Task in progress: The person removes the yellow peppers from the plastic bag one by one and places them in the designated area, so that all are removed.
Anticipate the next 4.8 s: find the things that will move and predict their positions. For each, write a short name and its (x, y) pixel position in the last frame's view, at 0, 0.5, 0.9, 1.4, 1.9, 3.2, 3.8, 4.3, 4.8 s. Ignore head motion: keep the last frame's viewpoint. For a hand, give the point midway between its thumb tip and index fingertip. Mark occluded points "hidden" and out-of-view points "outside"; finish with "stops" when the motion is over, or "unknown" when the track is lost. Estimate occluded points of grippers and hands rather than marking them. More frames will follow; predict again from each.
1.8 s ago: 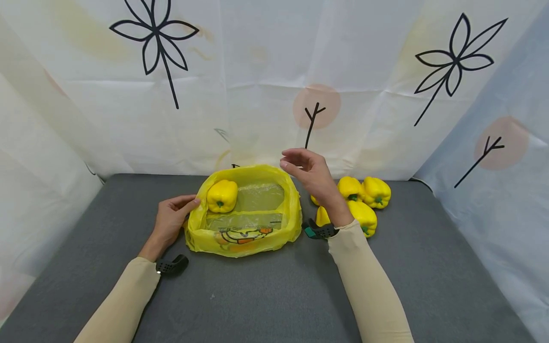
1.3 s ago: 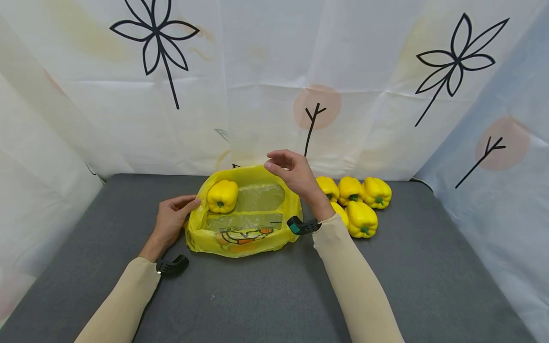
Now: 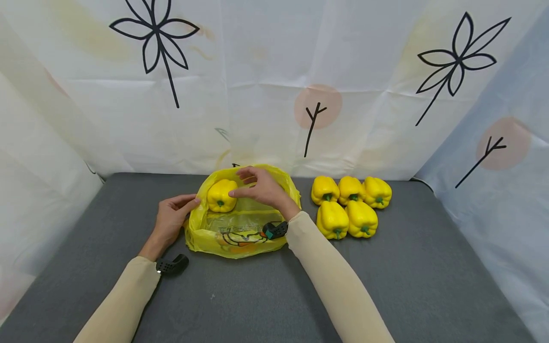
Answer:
right hand: (231, 184) (224, 186) (223, 187) (221, 187) (220, 189) (217, 194) (218, 194) (220, 190) (226, 185)

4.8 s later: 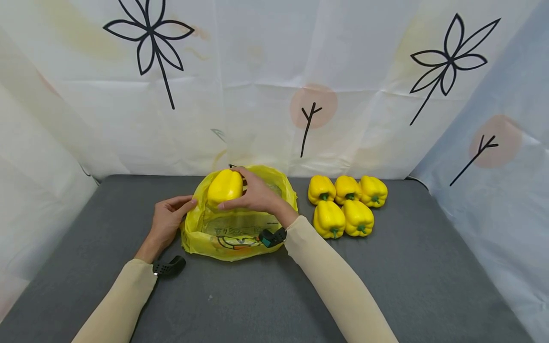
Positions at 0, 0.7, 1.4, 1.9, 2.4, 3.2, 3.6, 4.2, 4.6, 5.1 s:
yellow bell pepper: (226, 188) (232, 189) (240, 189) (249, 192) (265, 193) (293, 194) (305, 194) (325, 196) (341, 195) (362, 196)
right hand: (223, 186) (228, 187) (236, 189) (246, 193) (262, 193) (291, 193) (304, 195) (326, 197) (341, 196) (363, 195)

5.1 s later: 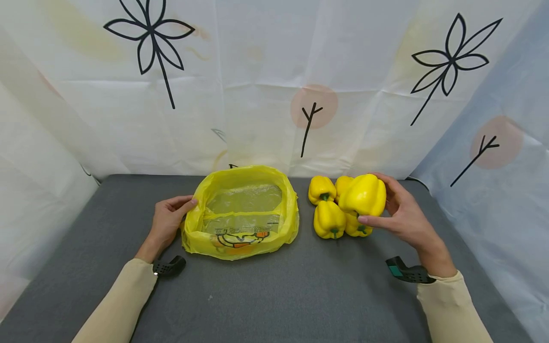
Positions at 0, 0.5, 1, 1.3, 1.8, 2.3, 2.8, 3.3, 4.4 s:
yellow bell pepper: (363, 196) (382, 199) (399, 205) (406, 208) (407, 215) (400, 220) (392, 222) (390, 222) (386, 222)
right hand: (364, 196) (384, 198) (401, 204) (409, 206) (410, 212) (402, 218) (397, 220) (393, 220) (391, 218)

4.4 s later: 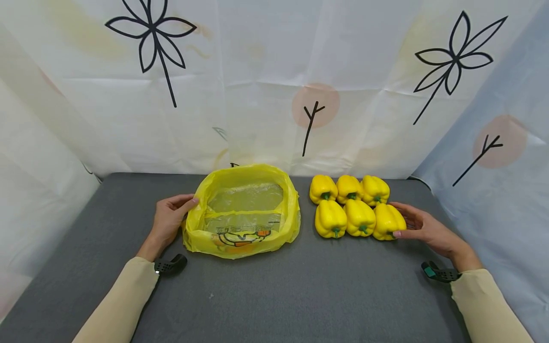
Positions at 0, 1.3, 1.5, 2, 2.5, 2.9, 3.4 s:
left hand: (195, 198) (192, 195) (184, 190) (169, 184) (166, 179) stops
right hand: (392, 218) (387, 189) (374, 182) (361, 175) (365, 182) stops

